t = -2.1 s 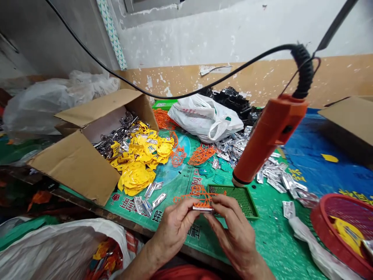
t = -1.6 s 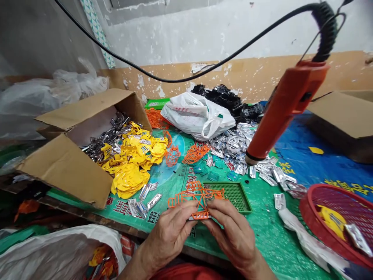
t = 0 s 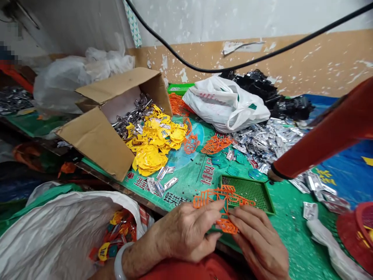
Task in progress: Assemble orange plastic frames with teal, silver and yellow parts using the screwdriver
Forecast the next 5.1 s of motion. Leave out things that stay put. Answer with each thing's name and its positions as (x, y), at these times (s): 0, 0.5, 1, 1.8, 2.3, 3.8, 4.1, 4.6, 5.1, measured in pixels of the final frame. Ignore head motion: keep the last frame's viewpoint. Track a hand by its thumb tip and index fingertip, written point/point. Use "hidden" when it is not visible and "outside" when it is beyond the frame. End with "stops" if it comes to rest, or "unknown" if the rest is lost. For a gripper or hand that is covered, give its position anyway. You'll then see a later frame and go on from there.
orange plastic frame with silver and teal parts: (225, 206) (227, 211) (231, 214) (232, 214) (235, 216) (220, 217) (220, 220) (215, 229) (208, 211)
left hand: (216, 232)/(228, 213) (214, 236)/(220, 237) (216, 236)/(230, 230) (220, 234)/(230, 235) (220, 234)/(231, 229) (209, 220)/(215, 229) (220, 229)/(216, 236) (219, 230)/(211, 236) (214, 204)/(204, 214)
right hand: (235, 228)/(227, 222) (239, 236)/(230, 229) (242, 241)/(234, 233) (243, 240)/(236, 236) (245, 243)/(236, 236) (215, 226)/(220, 230) (218, 230)/(217, 210) (218, 225)/(214, 207) (315, 138)/(371, 105)

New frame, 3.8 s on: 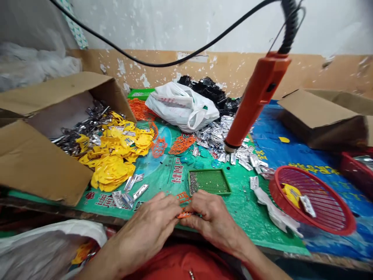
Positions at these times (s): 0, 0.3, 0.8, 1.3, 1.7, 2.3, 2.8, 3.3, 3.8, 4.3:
orange plastic frame with silver and teal parts: (184, 210) (184, 212) (180, 222) (174, 208) (175, 201) (181, 199) stops
orange-red electric screwdriver: (256, 101) (256, 101) (256, 101) (256, 101) (242, 115) (257, 139) (260, 141) (262, 142) stops
left hand: (175, 216)/(182, 222) (185, 220)/(182, 229) (184, 221)/(177, 230) (179, 199)/(171, 212) (180, 195)/(174, 208) (187, 193)/(179, 209) stops
right hand: (178, 218)/(186, 222) (181, 222)/(181, 204) (183, 218)/(178, 202) (237, 128)/(261, 103) (218, 140)/(222, 131) (229, 161)/(237, 150) (230, 163)/(241, 146) (230, 165)/(237, 158) (229, 166)/(235, 159) (231, 162)/(241, 144)

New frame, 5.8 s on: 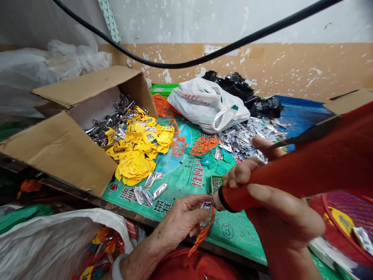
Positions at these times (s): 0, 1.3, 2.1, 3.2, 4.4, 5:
orange plastic frame with silver and teal parts: (205, 222) (204, 226) (203, 231) (203, 232) (200, 228) (204, 224)
orange-red electric screwdriver: (306, 166) (308, 174) (305, 174) (303, 171) (308, 176) (312, 184)
left hand: (215, 211)/(219, 206) (213, 216)/(214, 222) (212, 211)/(210, 215) (215, 213)/(210, 220) (204, 208)/(204, 197) (211, 211)/(207, 214)
right hand: (247, 183)/(261, 144) (250, 197)/(258, 152) (256, 196)/(262, 154) (249, 192)/(260, 149) (270, 187)/(274, 144) (255, 197)/(269, 167)

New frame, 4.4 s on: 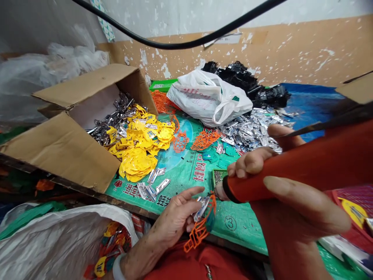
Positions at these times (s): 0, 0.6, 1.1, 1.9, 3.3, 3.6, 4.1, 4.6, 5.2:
orange plastic frame with silver and teal parts: (202, 221) (205, 216) (204, 216) (205, 217) (203, 217) (205, 218) (205, 218) (206, 217) (209, 214)
orange-red electric screwdriver: (309, 162) (313, 170) (293, 173) (285, 174) (292, 170) (293, 170) (292, 171) (293, 171) (296, 171)
left hand: (205, 202)/(206, 191) (212, 204)/(209, 207) (212, 204)/(209, 208) (212, 206)/(211, 209) (211, 203)/(212, 207) (213, 204)/(213, 208) (214, 203)/(213, 208) (212, 205)/(210, 197) (215, 206)/(212, 208)
right hand: (266, 175)/(272, 131) (252, 187)/(267, 156) (247, 194)/(251, 145) (240, 196)/(244, 148) (253, 188)/(259, 141) (256, 189)/(261, 145) (252, 189)/(259, 144) (251, 191)/(255, 148) (248, 191)/(252, 147)

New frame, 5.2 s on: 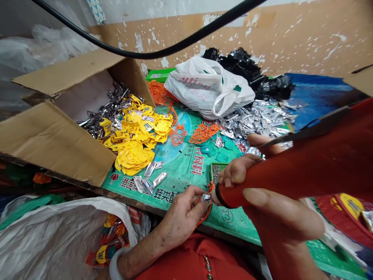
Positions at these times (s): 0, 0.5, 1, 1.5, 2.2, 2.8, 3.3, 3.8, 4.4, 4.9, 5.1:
orange plastic frame with silver and teal parts: (206, 208) (208, 207) (208, 205) (202, 214) stops
orange-red electric screwdriver: (306, 165) (305, 168) (302, 171) (302, 174) (304, 178) (307, 178) (309, 176) (301, 176) (303, 177) stops
right hand: (249, 186)/(254, 138) (249, 191)/(256, 147) (250, 190)/(256, 141) (253, 197)/(261, 139) (263, 187)/(255, 145) (247, 199)/(250, 148) (246, 198)/(249, 143) (257, 200)/(258, 166) (255, 200)/(258, 162) (252, 199)/(255, 145) (253, 200)/(257, 144)

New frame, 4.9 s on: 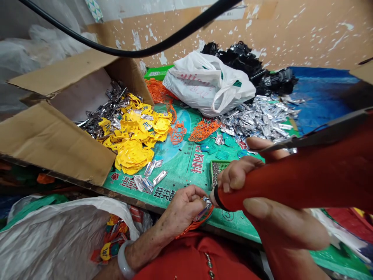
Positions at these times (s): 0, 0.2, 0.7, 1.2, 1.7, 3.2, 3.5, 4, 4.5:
orange plastic frame with silver and teal parts: (202, 213) (202, 213) (203, 212) (205, 213) (204, 213) (192, 197) (193, 196) (191, 197) (205, 201)
orange-red electric screwdriver: (306, 173) (305, 173) (307, 172) (314, 165) (332, 169) (320, 175) (304, 190) (296, 189) (354, 169)
left hand: (209, 204)/(209, 201) (208, 203)/(208, 201) (207, 203)/(210, 202) (210, 205)/(211, 204) (208, 204)/(209, 203) (195, 184)/(193, 187) (195, 182)/(193, 187) (193, 187)/(195, 181) (213, 209)/(221, 205)
right hand: (250, 200)/(254, 143) (251, 201)/(256, 141) (245, 200)/(251, 143) (227, 198)/(238, 152) (223, 208)/(232, 156) (283, 189)/(293, 140) (242, 208)/(249, 165) (231, 208)/(240, 174) (272, 197)/(275, 136)

